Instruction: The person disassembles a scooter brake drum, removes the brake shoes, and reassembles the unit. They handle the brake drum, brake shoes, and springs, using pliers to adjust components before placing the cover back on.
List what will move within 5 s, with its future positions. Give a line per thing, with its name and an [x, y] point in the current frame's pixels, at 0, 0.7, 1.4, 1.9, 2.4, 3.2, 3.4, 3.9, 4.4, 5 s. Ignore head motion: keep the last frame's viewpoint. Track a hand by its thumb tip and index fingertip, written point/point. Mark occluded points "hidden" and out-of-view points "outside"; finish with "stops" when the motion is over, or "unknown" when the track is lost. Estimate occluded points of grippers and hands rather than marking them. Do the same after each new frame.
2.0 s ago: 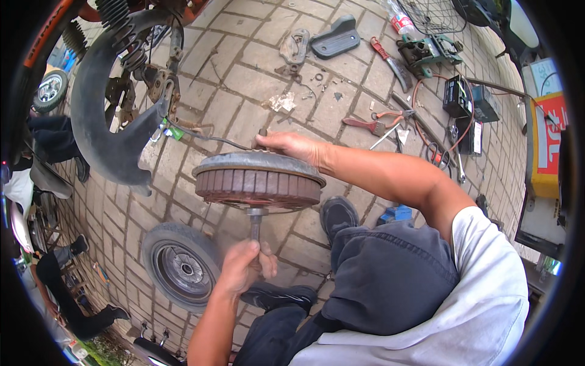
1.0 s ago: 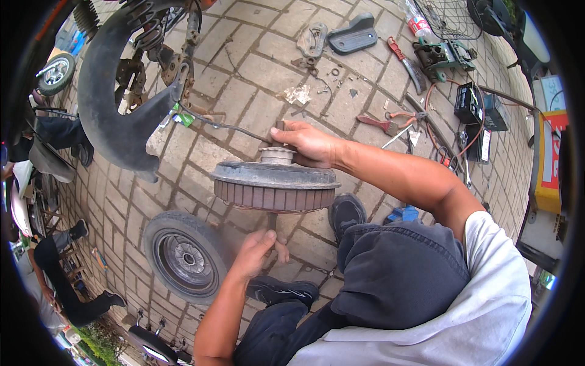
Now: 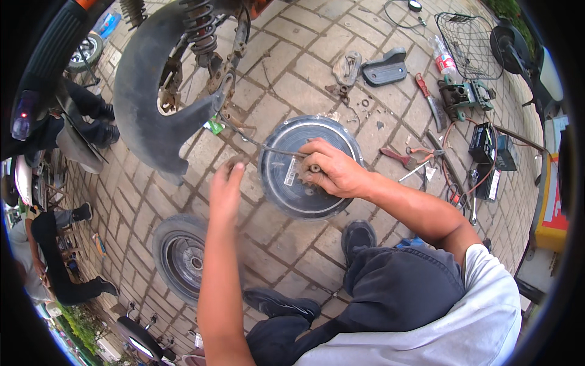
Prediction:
round hub motor stator with cover and axle: [310, 168] [304, 168] [307, 168] [295, 154] [291, 166] [291, 167] [295, 166] [290, 166] [284, 170] [291, 153]
left hand: [240, 164]/[241, 159] [269, 180]/[257, 171] [274, 196]/[256, 192] [205, 209]/[207, 206] [251, 182]/[239, 176] [249, 166]/[243, 167] [251, 166]/[248, 163] [239, 167]/[239, 162] [245, 174]/[236, 176] [256, 160]/[245, 163]
right hand: [305, 177]/[304, 168] [298, 161]/[294, 151] [309, 153]/[304, 151] [285, 91]/[274, 94] [289, 154]/[284, 151] [314, 133]/[316, 129] [317, 137]/[318, 122] [318, 130]/[316, 115] [305, 134]/[305, 121] [279, 152]/[283, 122]

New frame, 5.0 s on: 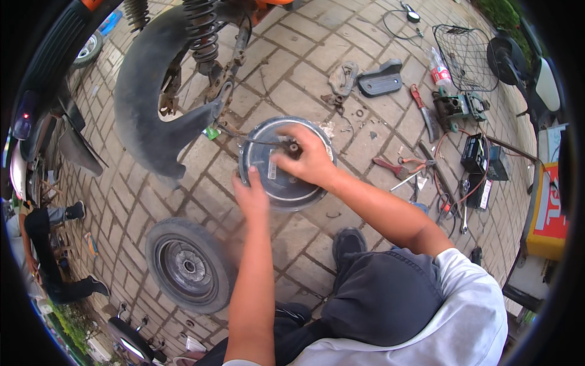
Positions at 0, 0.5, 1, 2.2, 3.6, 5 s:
round hub motor stator with cover and axle: [286, 162] [283, 169] [286, 164] [283, 170] [285, 177] [294, 173]
left hand: [251, 167]/[240, 170] [250, 180]/[236, 176] [247, 145]/[255, 146] [262, 181]/[249, 181] [254, 195]/[231, 185] [245, 198]/[239, 193]
right hand: [274, 161]/[279, 131] [277, 161]/[270, 152] [276, 174]/[283, 141] [281, 155]/[275, 149] [281, 107]/[283, 117] [290, 147]/[284, 139]

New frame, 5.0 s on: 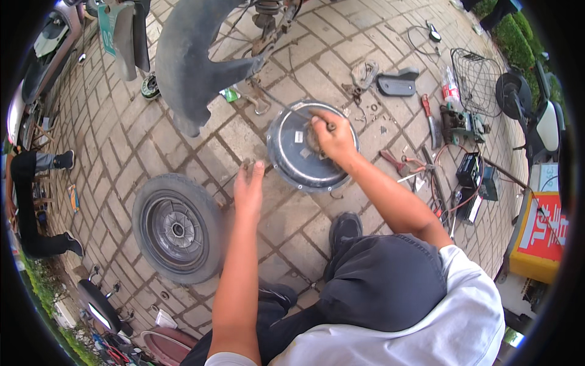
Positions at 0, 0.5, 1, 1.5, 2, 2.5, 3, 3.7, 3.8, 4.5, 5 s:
round hub motor stator with cover and axle: [314, 145] [322, 155] [314, 159] [313, 156] [301, 158] [288, 168] [294, 172] stops
left hand: [259, 162]/[249, 160] [297, 200]/[293, 204] [294, 209]/[287, 214] [295, 206]/[286, 218] [294, 197]/[283, 212] [299, 196]/[287, 212] [323, 207]/[304, 221] [280, 171]/[271, 172] [279, 170]/[270, 172] [270, 169]/[262, 168] [276, 176]/[266, 172]
right hand: [315, 120]/[310, 112] [326, 108]/[320, 112] [313, 116]/[308, 121] [309, 122]/[304, 131] [300, 130]/[291, 142] [310, 152]/[312, 130] [309, 164]/[313, 134] [307, 160]/[311, 136] [308, 159]/[310, 134] [317, 162]/[314, 142] [319, 173]/[321, 165]

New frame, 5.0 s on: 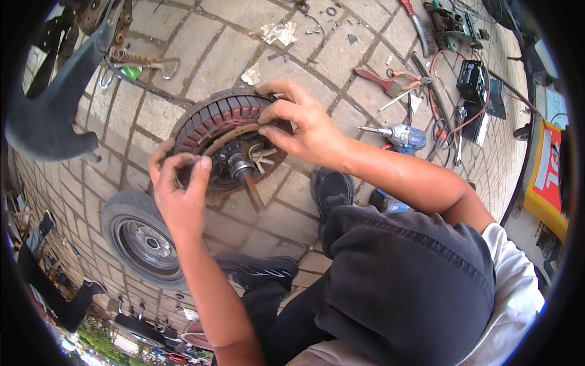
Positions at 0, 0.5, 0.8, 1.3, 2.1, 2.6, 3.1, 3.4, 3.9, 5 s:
round hub motor stator with cover and axle: [230, 142] [230, 142] [228, 143] [214, 148] [225, 142] [223, 147] stops
left hand: [205, 162]/[192, 160] [201, 192]/[189, 186] [205, 199]/[193, 189] [199, 188]/[192, 189] [195, 156]/[216, 115] [208, 142]/[216, 115] [206, 141]/[212, 112] [208, 139]/[206, 117] [208, 133]/[204, 111] [209, 141]/[211, 108]
right hand: [267, 130]/[264, 120] [259, 149]/[266, 108] [257, 153]/[262, 117] [251, 172]/[243, 133] [251, 167]/[241, 120] [244, 162]/[237, 116] [240, 154]/[238, 110] [239, 156]/[233, 110] [241, 149]/[236, 108] [245, 145]/[235, 110]

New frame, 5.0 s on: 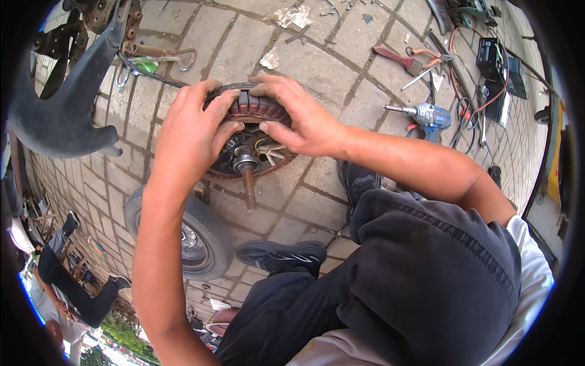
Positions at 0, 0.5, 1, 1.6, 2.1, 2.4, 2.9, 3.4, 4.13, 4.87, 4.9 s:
left hand: [231, 125]/[230, 92] [217, 140]/[184, 100] [213, 143]/[191, 121] [216, 137]/[197, 124] [227, 145]/[212, 135] [218, 133]/[205, 131] [215, 134]/[208, 128] [216, 150]/[198, 139] [242, 175]/[229, 163] [233, 180]/[226, 180] [232, 180]/[225, 179]
right hand: [268, 127]/[256, 92] [270, 121]/[264, 87] [276, 118]/[269, 84] [270, 121]/[271, 85] [266, 119]/[267, 85] [262, 118]/[265, 84] [262, 119]/[263, 86] [273, 129]/[259, 92] [293, 135]/[272, 96] [286, 146]/[272, 134] [286, 145]/[272, 133]

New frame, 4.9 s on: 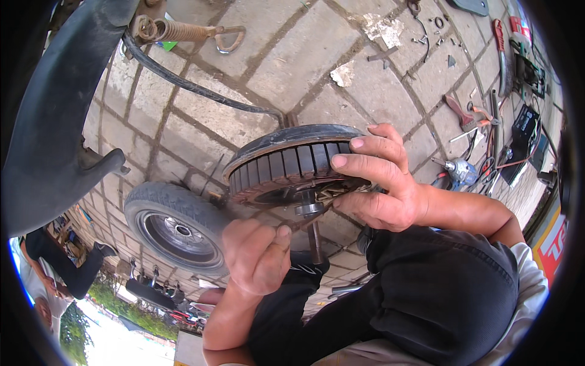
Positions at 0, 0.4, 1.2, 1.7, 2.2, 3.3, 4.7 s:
round hub motor stator with cover and axle: [297, 168] [299, 167] [298, 174] [303, 174] [316, 181] [322, 187] [324, 182]
left hand: [283, 226]/[283, 236] [273, 202]/[272, 194] [278, 176]/[253, 148] [280, 168]/[246, 145] [281, 173]/[306, 141] [317, 160]/[337, 133] [317, 144]/[323, 120]
right hand: [353, 206]/[347, 195] [342, 186]/[355, 182] [330, 173]/[348, 174] [332, 173]/[343, 173] [344, 177]/[355, 170] [359, 177]/[352, 172] [355, 148]/[356, 132]

